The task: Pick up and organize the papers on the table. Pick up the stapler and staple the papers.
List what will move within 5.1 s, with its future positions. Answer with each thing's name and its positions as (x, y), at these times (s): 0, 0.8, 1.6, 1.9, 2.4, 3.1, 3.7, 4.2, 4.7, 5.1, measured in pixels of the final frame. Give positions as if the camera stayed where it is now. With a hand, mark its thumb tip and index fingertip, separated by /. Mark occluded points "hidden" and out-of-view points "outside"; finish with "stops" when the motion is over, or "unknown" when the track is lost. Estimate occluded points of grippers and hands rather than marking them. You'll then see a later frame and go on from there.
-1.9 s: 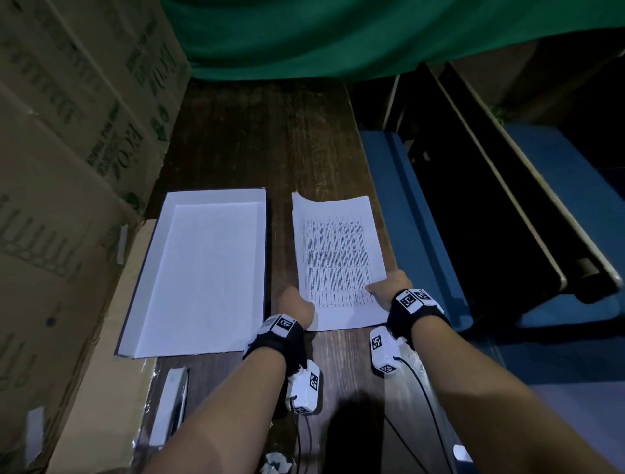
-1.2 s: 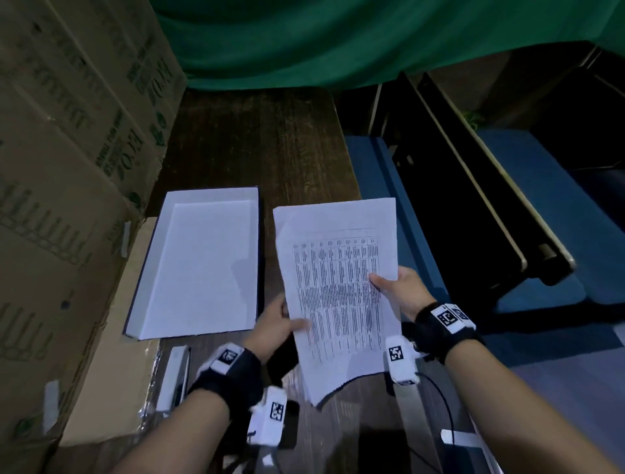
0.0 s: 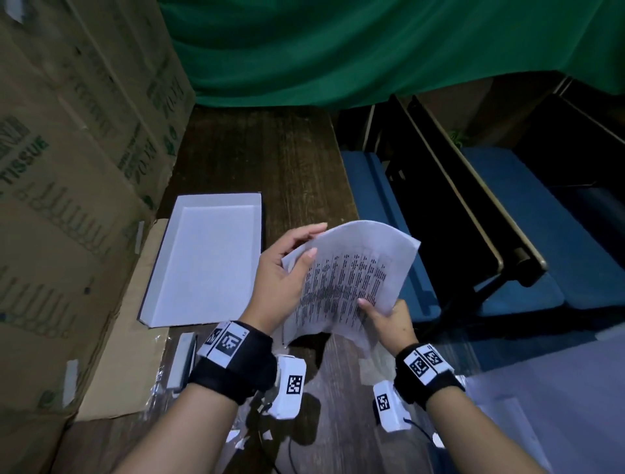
stack of printed papers: (347, 283) (341, 292) (342, 296) (340, 305) (344, 306) (194, 392) outside outside (235, 440) (289, 451)
white stapler: (182, 362) (182, 362) (182, 362) (182, 362) (182, 362) (178, 360) (174, 358) (187, 319) (274, 255) (312, 280)
left hand: (316, 249)/(325, 228) (301, 257)/(319, 251) (305, 276)/(314, 272) (277, 257)/(297, 254) (281, 299)/(296, 289) (100, 327)/(126, 331) (42, 468)/outside (60, 446)/outside (203, 354)/(214, 376) (269, 354)/(268, 383)
right hand: (361, 299)/(360, 293) (386, 264)/(378, 252) (375, 296)/(372, 292) (378, 294)/(378, 287) (374, 316)/(381, 310) (244, 351)/(235, 336) (161, 342)/(182, 358) (176, 310)/(188, 315) (257, 247)/(273, 226) (294, 262)/(310, 253)

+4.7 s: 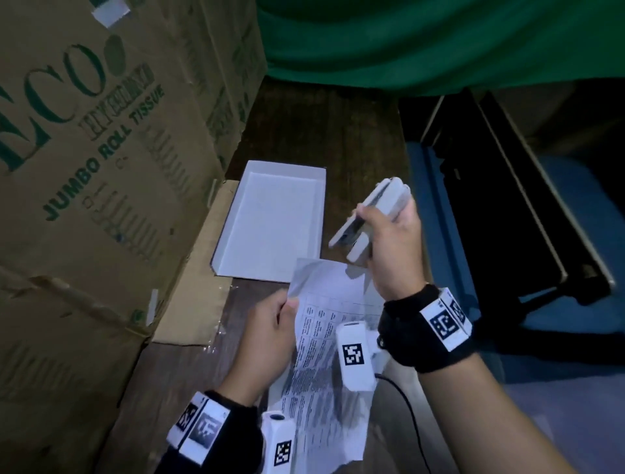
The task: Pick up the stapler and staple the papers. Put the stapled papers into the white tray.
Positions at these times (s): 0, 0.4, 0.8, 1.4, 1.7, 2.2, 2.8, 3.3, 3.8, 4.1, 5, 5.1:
stack of printed papers: (324, 371) (367, 390) (377, 404) (372, 405) (371, 405) (340, 396) (154, 415) (199, 347) (406, 246) (402, 223) (275, 222) (277, 221)
white stapler: (371, 218) (403, 247) (403, 239) (396, 234) (397, 233) (358, 238) (241, 309) (238, 308) stops
left hand: (294, 297)/(297, 318) (350, 309)/(346, 334) (358, 309)/(361, 335) (352, 312)/(352, 336) (353, 311)/(347, 334) (323, 311)/(333, 327) (102, 405)/(105, 430) (140, 344)/(173, 333) (334, 220)/(342, 207) (315, 252)/(330, 234) (231, 238)/(242, 225) (235, 240)/(241, 232)
right hand: (361, 207)/(376, 191) (393, 227)/(404, 223) (399, 211)/(402, 217) (390, 209)/(391, 224) (391, 208)/(391, 224) (364, 211)/(362, 214) (232, 289)/(240, 299) (301, 257)/(269, 279) (421, 268)/(421, 259) (403, 240)/(407, 237) (296, 248)/(310, 234) (291, 243)/(306, 238)

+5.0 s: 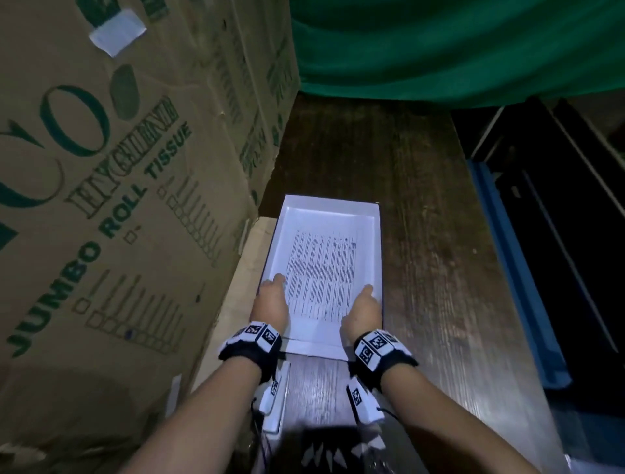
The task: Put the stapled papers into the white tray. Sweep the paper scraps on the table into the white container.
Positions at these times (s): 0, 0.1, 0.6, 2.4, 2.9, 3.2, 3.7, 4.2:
white paper scraps: (342, 452) (342, 452) (342, 452) (351, 443) (449, 429) (512, 436) (581, 468) (552, 463)
white plastic container: hidden hidden hidden (485, 462) (561, 467) (586, 470) (583, 468) (582, 462)
left hand: (270, 299)/(282, 279) (274, 301)/(281, 288) (323, 366)/(329, 350) outside/(375, 413) (521, 472)/(460, 398) outside/(521, 406) outside/(596, 434) (369, 436)/(328, 422)
right hand: (350, 312)/(366, 291) (343, 304)/(361, 295) (375, 382)/(361, 352) outside outside outside outside outside

